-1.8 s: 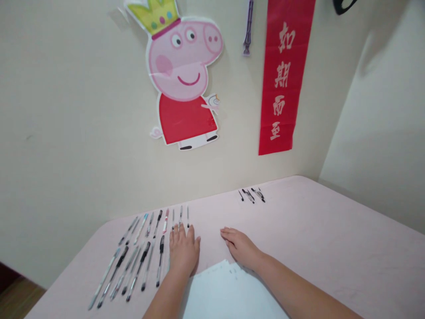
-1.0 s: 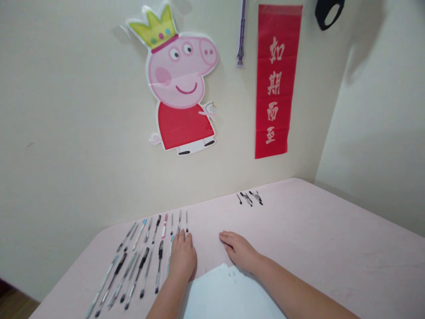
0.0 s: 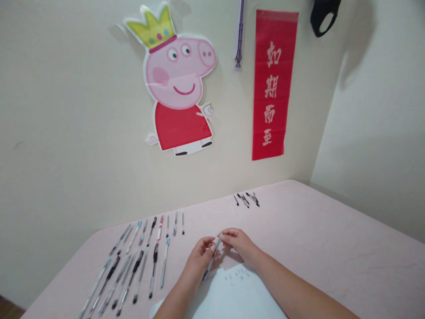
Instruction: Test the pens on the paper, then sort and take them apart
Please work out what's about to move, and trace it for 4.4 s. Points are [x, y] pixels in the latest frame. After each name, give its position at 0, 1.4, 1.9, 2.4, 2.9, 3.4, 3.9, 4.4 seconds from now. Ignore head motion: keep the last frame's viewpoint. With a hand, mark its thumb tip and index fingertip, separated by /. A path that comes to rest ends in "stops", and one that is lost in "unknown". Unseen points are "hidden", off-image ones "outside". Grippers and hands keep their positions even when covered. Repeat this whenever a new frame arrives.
left hand: [217, 245]/[215, 240] [219, 250]/[219, 260] [215, 246]/[219, 254] stops

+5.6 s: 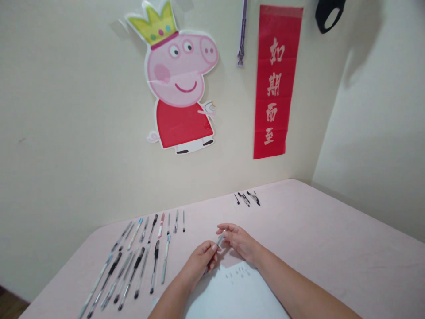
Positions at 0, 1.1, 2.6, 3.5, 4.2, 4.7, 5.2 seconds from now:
translucent gray pen grip section: [221, 238] [221, 239] [224, 234] [232, 231] [232, 235] [228, 240] [226, 238]
left hand: [220, 244]/[219, 253] [220, 244]/[220, 252] [219, 244]/[221, 251] [217, 243]/[220, 244] [217, 243]/[221, 244] [216, 245]/[218, 240] [216, 244]/[218, 240]
right hand: [223, 235]/[220, 231] [223, 232]/[220, 230] [225, 229]/[223, 228] [231, 220]/[230, 225] [227, 225]/[229, 229] [225, 243]/[224, 245] [225, 241]/[222, 232]

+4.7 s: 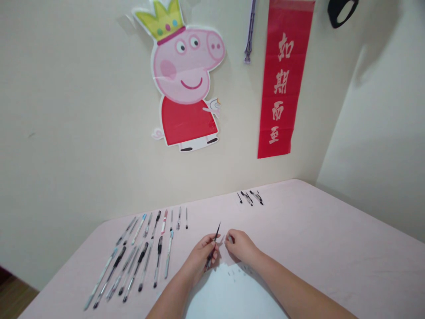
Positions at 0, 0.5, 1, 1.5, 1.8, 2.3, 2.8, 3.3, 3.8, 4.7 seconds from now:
clear pen barrel: [210, 256] [210, 256] [210, 255] [211, 255] [212, 253] [213, 250] [212, 244] [211, 238] stops
black ink refill: [217, 232] [218, 232] [218, 231] [234, 221] [230, 228] [227, 232] stops
left hand: [218, 242]/[220, 237] [219, 242]/[220, 237] [218, 241]/[219, 238] [219, 241]/[214, 243] [220, 241]/[214, 242] [221, 246]/[216, 242] [214, 235]/[216, 235] [209, 234]/[215, 232] [215, 238]/[214, 234] [209, 233]/[209, 235]
right hand: [227, 241]/[226, 243] [227, 239]/[224, 230] [223, 241]/[213, 233] [234, 224]/[230, 219] [233, 233]/[225, 230] [226, 234]/[220, 233] [224, 230]/[225, 235] [224, 230]/[225, 234] [223, 230]/[225, 235] [225, 234]/[225, 237]

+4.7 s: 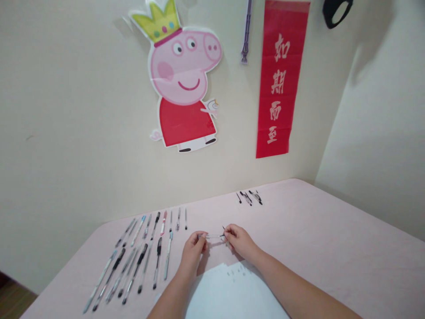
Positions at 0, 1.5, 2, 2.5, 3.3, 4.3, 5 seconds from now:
clear pen barrel: [212, 237] [215, 246] [217, 244] hidden hidden hidden hidden
left hand: [208, 233]/[208, 235] [215, 240]/[214, 240] [213, 240]/[212, 237] stops
right hand: [225, 235]/[224, 237] [232, 233]/[227, 234] [225, 239]/[220, 239] [219, 252]/[207, 239] [226, 226]/[217, 216] [225, 207]/[220, 199] [222, 207]/[218, 200]

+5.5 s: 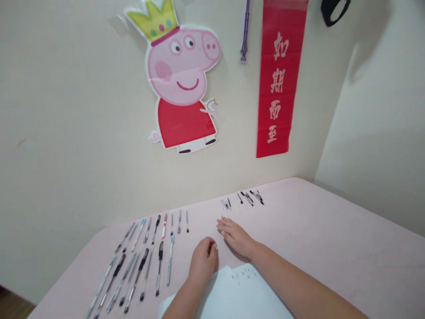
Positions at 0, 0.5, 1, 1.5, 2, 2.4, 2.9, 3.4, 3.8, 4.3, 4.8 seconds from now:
slim gray pen with black end: [187, 222] [187, 222] [187, 222] [187, 222] [190, 226] [203, 245] [211, 250] [213, 246] [213, 249] [209, 257] [208, 258]
small translucent pen tip cover: hidden hidden hidden hidden hidden hidden hidden [228, 235] [228, 242] [225, 245] [225, 246]
white paper with scribbles: [231, 296] [227, 301] [229, 302] [234, 307] stops
left hand: [214, 245]/[216, 248] [214, 245]/[215, 250] [201, 240]/[203, 235] [198, 236]/[196, 225] [197, 233]/[195, 236] [208, 260]/[207, 266] [209, 256]/[209, 250] [210, 248]/[214, 253] [215, 252]/[218, 251] [219, 251]/[223, 255] [219, 253]/[223, 256]
right hand: [223, 232]/[215, 227] [219, 283]/[211, 251] [221, 275]/[212, 253] [222, 276]/[213, 253] [222, 276]/[214, 249] [222, 276]/[214, 250] [222, 271]/[214, 249] [230, 240]/[226, 230] [228, 238]/[228, 240] [225, 243]/[226, 247] [224, 244]/[225, 249]

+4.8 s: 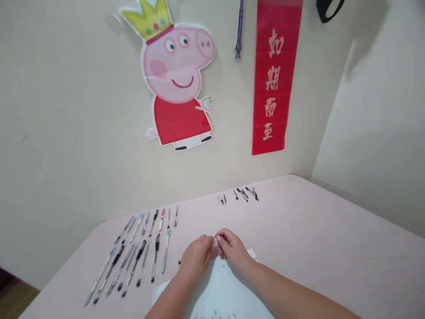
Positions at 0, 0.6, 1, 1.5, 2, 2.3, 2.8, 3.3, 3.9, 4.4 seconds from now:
slim gray pen with black end: [200, 249] [200, 249] [200, 248] [200, 245] [196, 236] [204, 237] [204, 233] stops
left hand: [211, 244]/[215, 247] [212, 244]/[215, 246] [212, 244]/[216, 243] [208, 240]/[212, 234] [203, 229]/[208, 230] [199, 225]/[204, 226] [198, 230]/[200, 228] stops
right hand: [215, 236]/[217, 240] [216, 236]/[217, 241] [216, 235]/[218, 240] [223, 234]/[220, 232] [225, 235]/[221, 233] [227, 234]/[223, 233] [220, 233]/[221, 244] [221, 232]/[222, 243] [219, 235]/[220, 240] [219, 237]/[220, 241]

